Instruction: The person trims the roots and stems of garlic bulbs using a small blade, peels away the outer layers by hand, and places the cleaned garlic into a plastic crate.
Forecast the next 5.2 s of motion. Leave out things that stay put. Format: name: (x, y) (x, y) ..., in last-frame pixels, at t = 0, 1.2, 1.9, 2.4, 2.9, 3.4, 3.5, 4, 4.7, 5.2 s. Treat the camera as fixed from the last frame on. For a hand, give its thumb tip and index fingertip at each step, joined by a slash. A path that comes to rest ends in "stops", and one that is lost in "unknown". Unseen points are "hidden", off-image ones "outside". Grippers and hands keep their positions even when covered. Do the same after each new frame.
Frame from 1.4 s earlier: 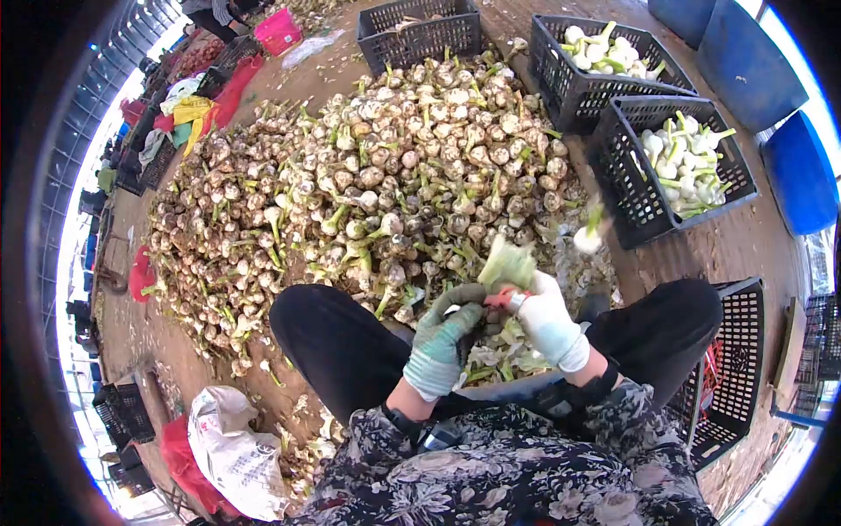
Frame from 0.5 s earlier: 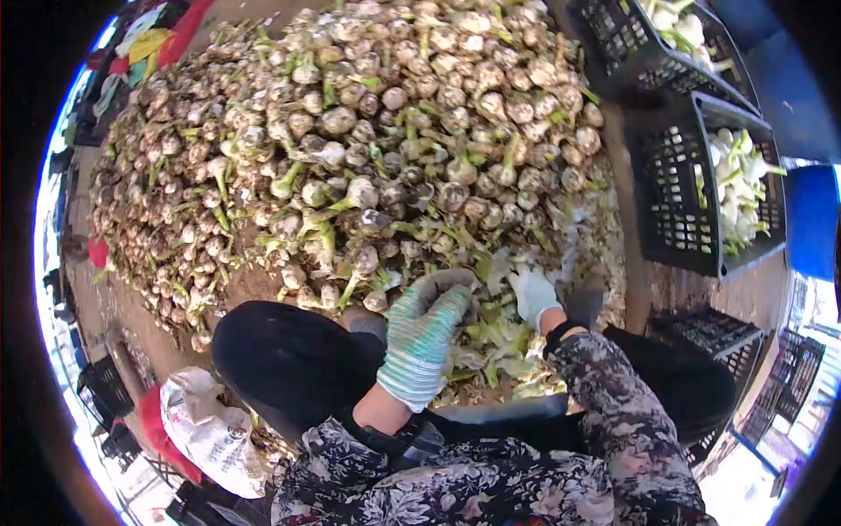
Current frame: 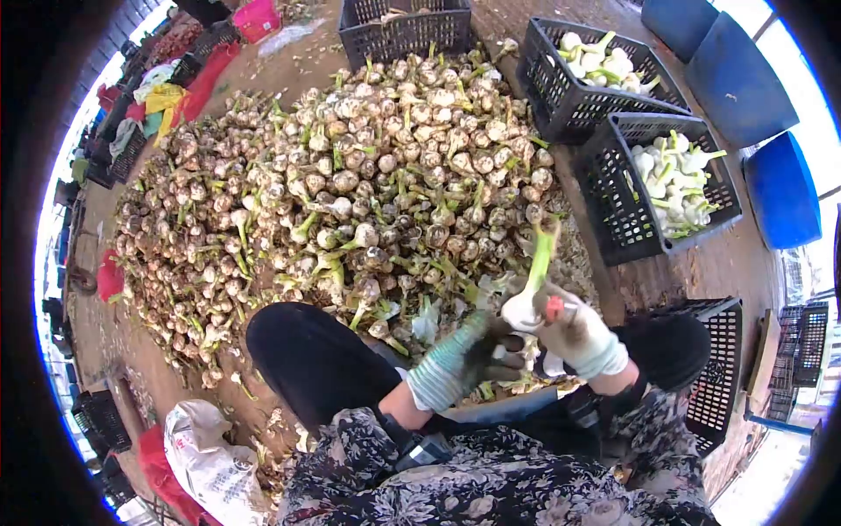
small red-handled blade: (553, 308) (523, 386) (523, 371) (528, 366) (530, 369) (554, 326) (542, 360) (524, 375) (514, 350) (524, 335)
garlic bulb with green stem: (528, 301) (494, 366) (491, 359) (500, 348) (485, 357) (468, 367) (482, 372) (483, 375) (464, 369) (446, 366)
left hand: (485, 317)/(512, 319) (493, 392)/(470, 341) (493, 373)/(471, 337) (476, 339)/(484, 326) (488, 372)/(474, 328) (478, 383)/(461, 333) (483, 386)/(464, 333) (492, 394)/(471, 332) (455, 343)/(464, 324) (436, 342)/(429, 315)
right hand: (545, 309)/(528, 288) (513, 376)/(506, 347) (515, 367)/(508, 338) (517, 361)/(517, 331) (524, 360)/(516, 333) (539, 336)/(529, 318) (532, 359)/(516, 338) (511, 373)/(508, 345) (504, 359)/(507, 336) (517, 334)/(513, 317)

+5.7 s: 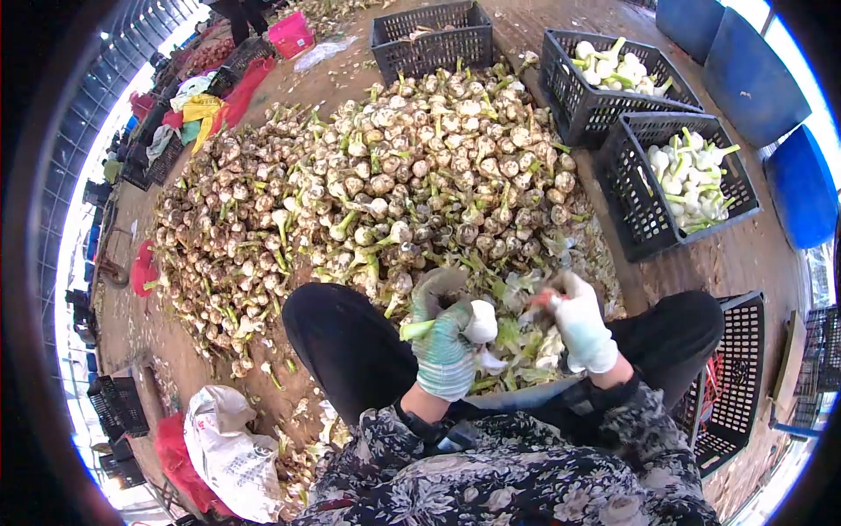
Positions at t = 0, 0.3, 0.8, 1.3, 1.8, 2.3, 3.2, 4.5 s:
small red-handled blade: (544, 300) (510, 343) (513, 356) (527, 363) (544, 345) (538, 375) (580, 270) (537, 235)
garlic bulb with green stem: (473, 322) (476, 323) (473, 335) (483, 336) (474, 331) (466, 304) (570, 249) hidden
left hand: (467, 313)/(458, 280) (469, 293)/(464, 269) (480, 311)/(472, 263) (481, 310)/(463, 253) (461, 305)/(475, 259) (444, 275)/(461, 263) (508, 264)/(482, 242) (429, 206)/(449, 217)
right hand: (542, 299)/(538, 293) (497, 335)/(512, 297) (509, 337)/(515, 320) (517, 349)/(513, 311) (542, 338)/(532, 310) (522, 373)/(505, 349) (564, 270)/(564, 245) (524, 239)/(520, 227)

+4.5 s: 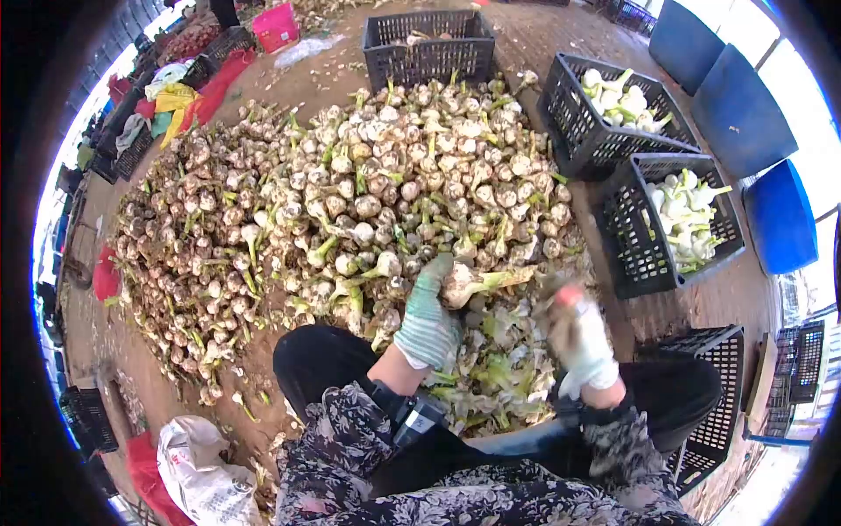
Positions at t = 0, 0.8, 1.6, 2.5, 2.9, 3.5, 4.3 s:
small red-handled blade: (566, 297) (525, 309) (552, 318) (526, 329) (525, 353) (525, 343) (544, 262)
garlic bulb with green stem: (468, 284) (498, 289) (501, 301) (492, 306) (451, 303) (460, 289) (526, 267)
left hand: (452, 261)/(472, 273) (508, 323)/(481, 258) (497, 303)/(491, 276) (505, 335)/(497, 272) (440, 276)/(458, 242) (447, 266)/(460, 244) (479, 266)/(472, 258)
right hand: (553, 301)/(547, 286) (518, 301)/(513, 301) (545, 313)/(538, 302) (522, 324)/(520, 305) (522, 334)/(524, 330) (511, 340)/(511, 311) (547, 250)/(531, 245)

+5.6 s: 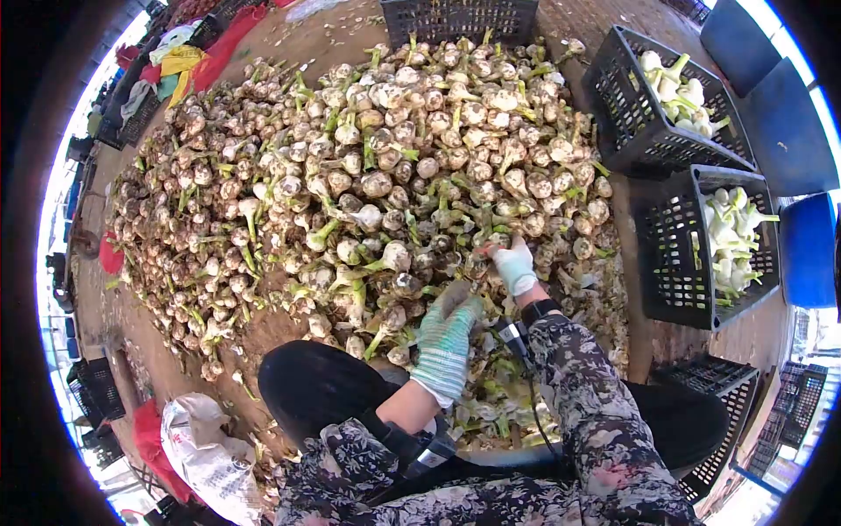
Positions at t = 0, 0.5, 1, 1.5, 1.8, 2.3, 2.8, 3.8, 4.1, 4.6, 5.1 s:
small red-handled blade: (491, 250) (545, 373) (537, 365) (539, 379) (539, 372) (570, 388) (577, 388) (565, 396) (565, 389) (569, 351) (580, 326)
garlic bulb with green stem: hidden (508, 318) (513, 350) (504, 359) (516, 347) (517, 380) (505, 379) (518, 378) (517, 373) (517, 361) (511, 354)
left hand: (470, 304)/(464, 286) (490, 325)/(492, 293) (520, 389)/(495, 320) (504, 387)/(486, 316) (491, 345)/(483, 301) (501, 403)/(526, 358) (517, 403)/(524, 337) (521, 412)/(527, 339) (517, 400)/(520, 328) (516, 390)/(508, 316) (513, 380)/(503, 315)
right hand: (487, 247)/(513, 231) (541, 350)/(557, 293) (538, 368)/(532, 330) (534, 370)/(531, 336) (537, 360)/(534, 339) (558, 391)/(551, 356) (572, 384)/(570, 354) (569, 391)/(545, 375) (567, 386)/(545, 369) (564, 352)/(557, 343) (571, 327)/(550, 322)

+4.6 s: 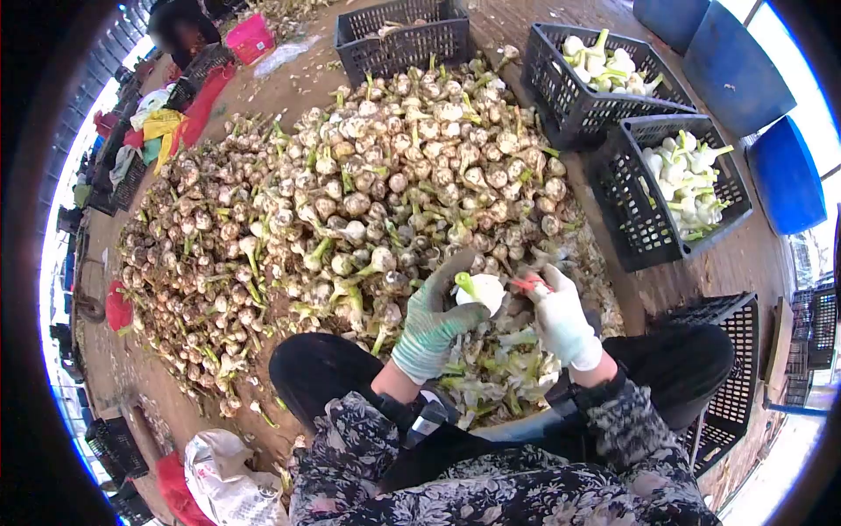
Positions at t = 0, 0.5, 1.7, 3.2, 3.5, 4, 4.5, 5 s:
small red-handled blade: (530, 283) (532, 258) (485, 311) (516, 322) (512, 331) (486, 283) (521, 287) (514, 271)
garlic bulb with green stem: (481, 292) (474, 288) (444, 300) (466, 323) (469, 322) (463, 312) (461, 297) (463, 301)
left hand: (484, 314)/(466, 259) (480, 307)/(462, 259) (415, 256)/(459, 257) (467, 297)/(469, 251) (475, 295)/(468, 245) (470, 292)/(457, 248) (444, 257)/(457, 250) (456, 274)/(454, 252)
right hand: (524, 283)/(518, 279) (523, 259)/(507, 262) (474, 299)/(474, 285) (506, 314)/(494, 310) (505, 319)/(500, 315) (486, 284)/(480, 272) (517, 283)/(505, 276) (510, 268)/(494, 266)

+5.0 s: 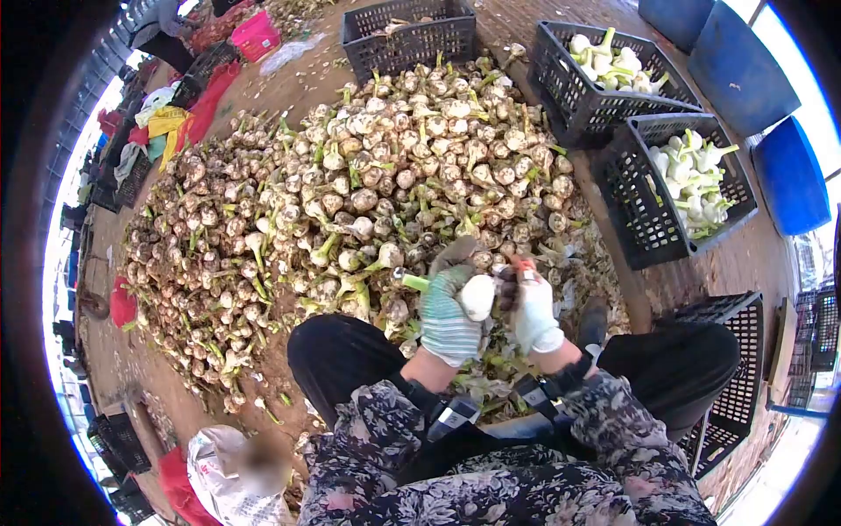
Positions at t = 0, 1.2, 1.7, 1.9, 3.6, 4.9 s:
small red-handled blade: (523, 267) (513, 312) (488, 266) (516, 254) (671, 221) (521, 295)
garlic bulb with green stem: (473, 296) (481, 295) (490, 301) (494, 298) (674, 179) hidden
left hand: (466, 269)/(464, 246) (464, 257)/(493, 265) (477, 271)/(496, 267) (485, 267)/(495, 267) (411, 239)/(438, 236) (461, 252)/(485, 251)
right hand: (519, 263)/(502, 262) (504, 313)/(499, 285) (496, 263)/(492, 252) (515, 251)/(506, 238) (666, 208)/(642, 180) (513, 293)/(508, 275)

